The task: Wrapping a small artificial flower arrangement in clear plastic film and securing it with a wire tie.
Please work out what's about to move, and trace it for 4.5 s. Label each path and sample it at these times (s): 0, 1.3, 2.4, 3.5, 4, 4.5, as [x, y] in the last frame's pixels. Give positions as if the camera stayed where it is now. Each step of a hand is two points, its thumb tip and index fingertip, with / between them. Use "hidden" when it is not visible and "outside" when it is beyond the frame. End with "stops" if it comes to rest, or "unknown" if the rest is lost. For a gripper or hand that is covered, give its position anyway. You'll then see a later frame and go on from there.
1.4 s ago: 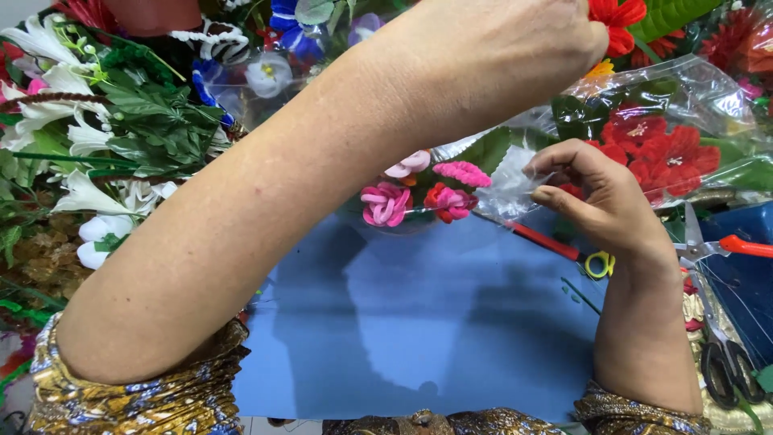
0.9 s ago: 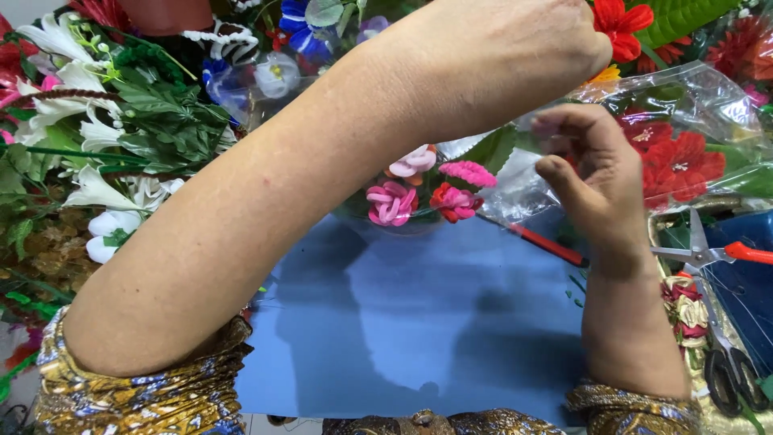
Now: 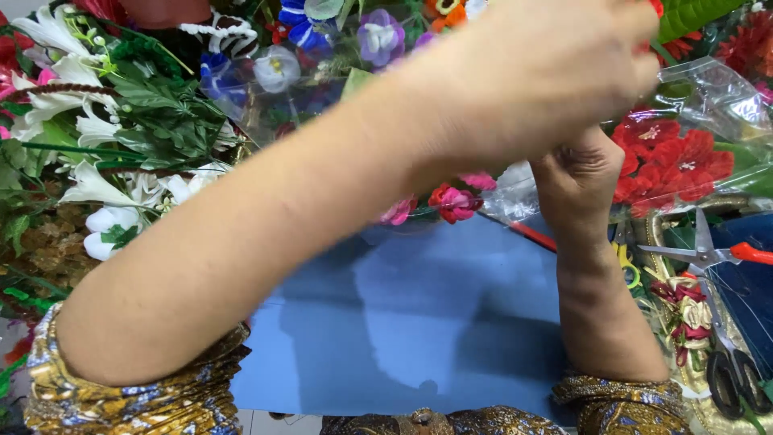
clear plastic film sheet: [290, 103] [309, 99] [468, 161] [450, 132] [441, 111] [440, 106]
left hand: [575, 87]/[592, 84] [525, 83]/[522, 115] [507, 66]/[512, 104] [508, 60]/[539, 47] [477, 57]/[482, 44] [504, 51]/[490, 28]
right hand: [529, 128]/[534, 144] [506, 211]/[508, 149] [498, 200]/[502, 191] [523, 106]/[528, 109] [519, 100]/[522, 98] [515, 98]/[517, 101]

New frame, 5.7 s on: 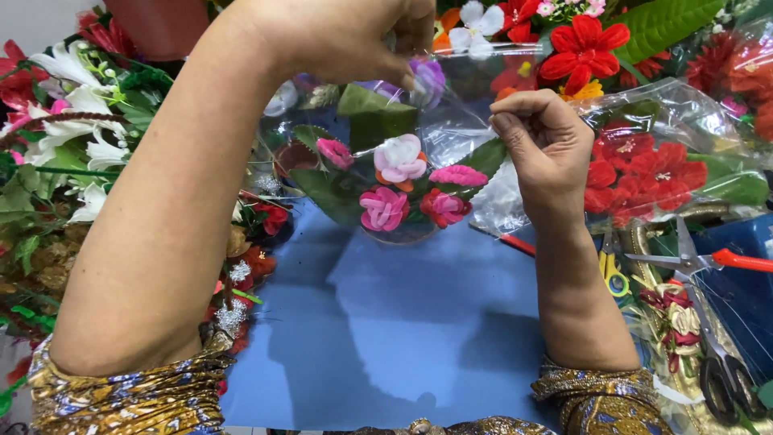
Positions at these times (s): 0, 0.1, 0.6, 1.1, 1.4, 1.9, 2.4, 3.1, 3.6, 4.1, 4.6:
clear plastic film sheet: [408, 130] [405, 132] [405, 134] [397, 139] [396, 141] [397, 140] [402, 139] [412, 138] stops
left hand: [408, 81]/[407, 56] [397, 62]/[396, 59] [300, 111]/[302, 63] [269, 85]/[263, 82] [281, 101]/[276, 68] [326, 67]/[329, 70] [391, 80]/[388, 42] [479, 55]/[467, 70] [466, 79]/[462, 69] [469, 61]/[461, 58] [479, 57]/[474, 55]
right hand: [495, 116]/[498, 110] [494, 116]/[497, 111] [502, 114]/[507, 107] [504, 111]/[512, 107] [499, 113]/[508, 107] [498, 113]/[504, 108] [498, 115]/[503, 107] [503, 116]/[504, 98] [503, 110]/[501, 103] [502, 112]/[500, 103] [510, 104]/[507, 100]

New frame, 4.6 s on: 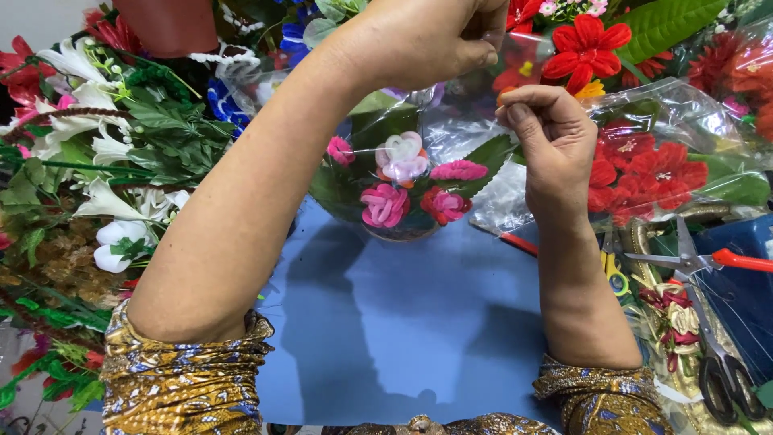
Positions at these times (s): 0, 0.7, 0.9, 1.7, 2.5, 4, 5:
clear plastic film sheet: [413, 130] [408, 134] [404, 132] [392, 137] [397, 138] stops
left hand: [482, 56]/[476, 54] [453, 47]/[455, 31] [345, 50]/[329, 54] [331, 68]/[317, 80] [335, 161]/[297, 143] [359, 60]/[375, 55] [378, 46]/[377, 48]
right hand: [512, 103]/[509, 99] [509, 72]/[513, 69] [509, 75]/[513, 69] [504, 67]/[506, 65] [498, 72]/[502, 69] [507, 68]/[506, 65] [510, 55]/[508, 52]

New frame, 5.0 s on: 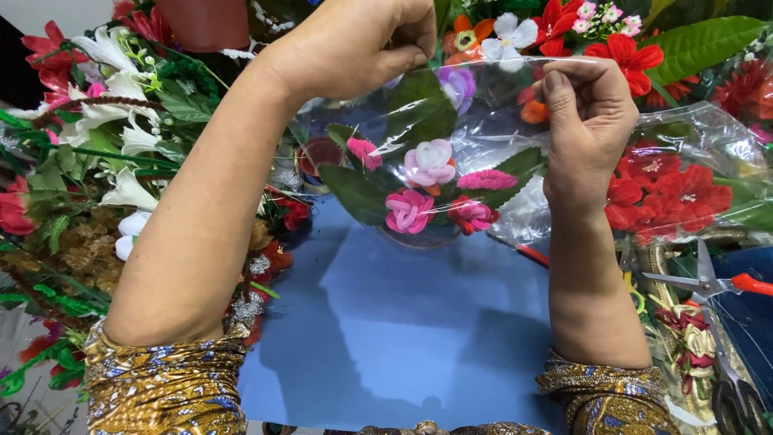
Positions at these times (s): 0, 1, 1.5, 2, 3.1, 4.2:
clear plastic film sheet: [432, 140] [430, 136] [416, 136] stops
left hand: [419, 54]/[419, 55] [413, 45]/[446, 29] [409, 47]/[439, 30] [417, 53]/[438, 37] [413, 65]/[410, 47] [414, 71]/[422, 28]
right hand: [552, 70]/[552, 66] [550, 85]/[635, 25] [421, 70]/[447, 56] [434, 58]/[446, 61] [426, 54]/[429, 43] [422, 46]/[434, 47]

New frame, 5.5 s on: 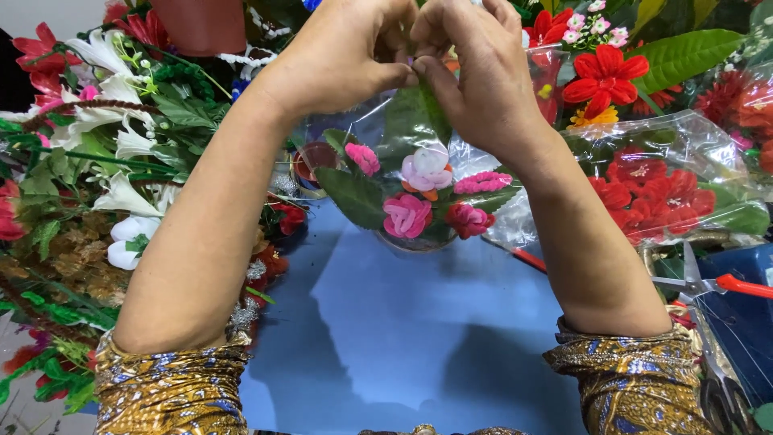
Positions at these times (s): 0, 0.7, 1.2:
clear plastic film sheet: [420, 140] [419, 140] [468, 139]
left hand: [410, 76]/[407, 54] [410, 67]/[401, 70] [408, 65]/[398, 72]
right hand: [430, 60]/[424, 43] [430, 71]/[433, 55] [647, 226]/[649, 226]

